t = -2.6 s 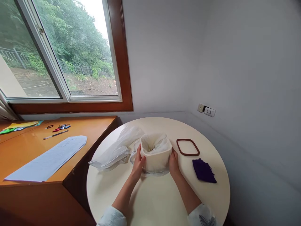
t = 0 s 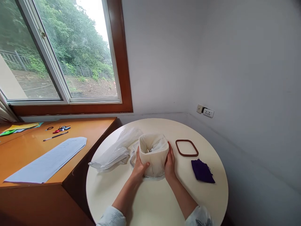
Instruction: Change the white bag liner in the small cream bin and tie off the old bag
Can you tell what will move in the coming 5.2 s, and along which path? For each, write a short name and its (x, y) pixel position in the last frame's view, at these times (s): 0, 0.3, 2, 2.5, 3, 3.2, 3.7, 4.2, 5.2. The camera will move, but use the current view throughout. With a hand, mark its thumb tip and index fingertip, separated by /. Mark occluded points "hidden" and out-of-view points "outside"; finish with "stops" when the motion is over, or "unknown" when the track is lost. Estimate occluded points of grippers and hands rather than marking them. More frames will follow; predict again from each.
small cream bin: (154, 155) (153, 156) (151, 158) (151, 157) (151, 157) (150, 156) (149, 156) (149, 158) (149, 160)
white plastic bin liner: (154, 151) (153, 152) (150, 159) (150, 159) (149, 159) (148, 159) (148, 160) (147, 163) (147, 165)
right hand: (169, 151)/(169, 142) (168, 151)/(169, 143) (164, 154)/(164, 149) (164, 154)/(164, 149) (163, 154)/(163, 149) (163, 154)/(163, 149) (164, 153)/(164, 148) (164, 153)/(164, 147) (163, 147)/(162, 151)

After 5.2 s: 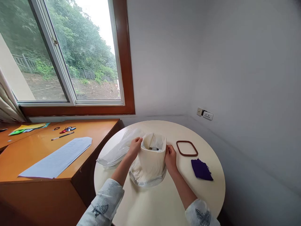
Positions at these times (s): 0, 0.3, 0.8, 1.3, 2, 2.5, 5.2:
left hand: (144, 138)/(141, 143) (144, 140)/(141, 145) (147, 130)/(146, 135) unknown
right hand: (166, 146)/(164, 149) (165, 146)/(165, 150) (167, 134)/(168, 142) (163, 135)/(170, 141) (166, 136)/(168, 137) (165, 139)/(163, 143) (169, 149)/(164, 149)

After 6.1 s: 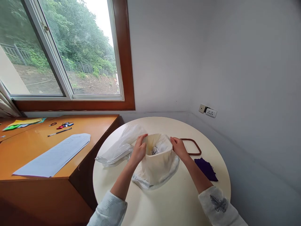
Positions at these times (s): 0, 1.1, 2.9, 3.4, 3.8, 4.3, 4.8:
left hand: (144, 145)/(149, 135) (144, 145)/(148, 135) (159, 160)/(158, 158) (159, 159)/(145, 135) (165, 167)/(144, 144) (163, 171)/(145, 147) (164, 162)/(159, 152)
right hand: (170, 138)/(173, 145) (168, 133)/(175, 139) (156, 154)/(156, 152) (160, 134)/(157, 131) (174, 138)/(163, 142) (175, 147)/(171, 148) (182, 152)/(180, 151)

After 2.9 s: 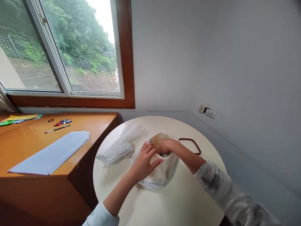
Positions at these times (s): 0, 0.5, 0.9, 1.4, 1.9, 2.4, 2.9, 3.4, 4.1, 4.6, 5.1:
small cream bin: (159, 159) (161, 158) (162, 158) (161, 158) (161, 158) (162, 151) stops
white plastic bin liner: (158, 165) (159, 164) (161, 164) (160, 163) (160, 165) (159, 157) stops
brown bin rim ring: (190, 146) (190, 146) (190, 146) (190, 146) (188, 146) (181, 117) (168, 125) (167, 129) (166, 132) stops
left hand: (162, 159)/(160, 157) (161, 158)/(149, 134) (167, 166)/(146, 143) (165, 170)/(147, 146) (166, 161)/(161, 151) (159, 134)/(160, 133) (157, 128)/(158, 123) (157, 135)/(157, 136) (157, 137)/(158, 138) (159, 137)/(158, 140) (158, 139)/(157, 142)
right hand: (158, 153)/(158, 151) (163, 134)/(159, 130) (176, 137)/(164, 141) (177, 146)/(172, 147) (182, 151)/(181, 151) (184, 124)/(181, 124) (178, 132)/(175, 134) (179, 137)/(177, 138) (178, 142)/(175, 144) (177, 143)/(175, 145) (176, 144)/(175, 146)

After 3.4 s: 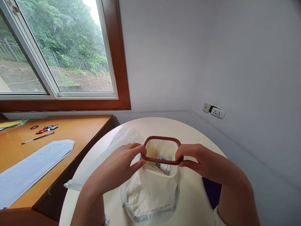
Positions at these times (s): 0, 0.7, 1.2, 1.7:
brown bin rim ring: (162, 150) (160, 155) (159, 156) (158, 156)
left hand: (145, 161)/(146, 161) (146, 164)/(147, 164) (149, 165)/(147, 168) (148, 167)/(147, 170)
right hand: (181, 162)/(177, 165) (180, 171)/(176, 176) (179, 173)/(176, 178) (176, 174)/(175, 180)

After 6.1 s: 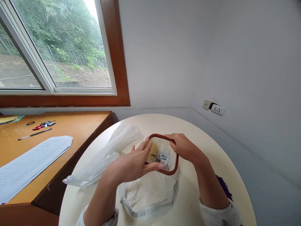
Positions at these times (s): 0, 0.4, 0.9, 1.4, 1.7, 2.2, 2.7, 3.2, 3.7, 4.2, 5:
small cream bin: (158, 171) (157, 170) (159, 172) (161, 163) (161, 152) (148, 138) (142, 133) stops
white plastic bin liner: (151, 184) (152, 185) (160, 188) (162, 179) (160, 164) (149, 146) (144, 139) stops
brown bin rim ring: (161, 154) (160, 153) (159, 156) (162, 147) (161, 136) (147, 125) (141, 121) stops
purple cloth: (224, 187) (224, 187) (224, 187) (224, 187) (224, 187) (224, 187) (224, 187) (225, 194) (151, 174) (129, 162) (133, 167)
right hand: (173, 143)/(164, 145) (174, 142)/(165, 144) (195, 195)/(183, 174) (162, 179)/(164, 176) (155, 157)/(156, 154) (140, 139)/(140, 135) (129, 131)/(133, 126) (193, 183)/(196, 168) (140, 195)/(144, 173) (129, 178)/(125, 169) outside/(167, 199)

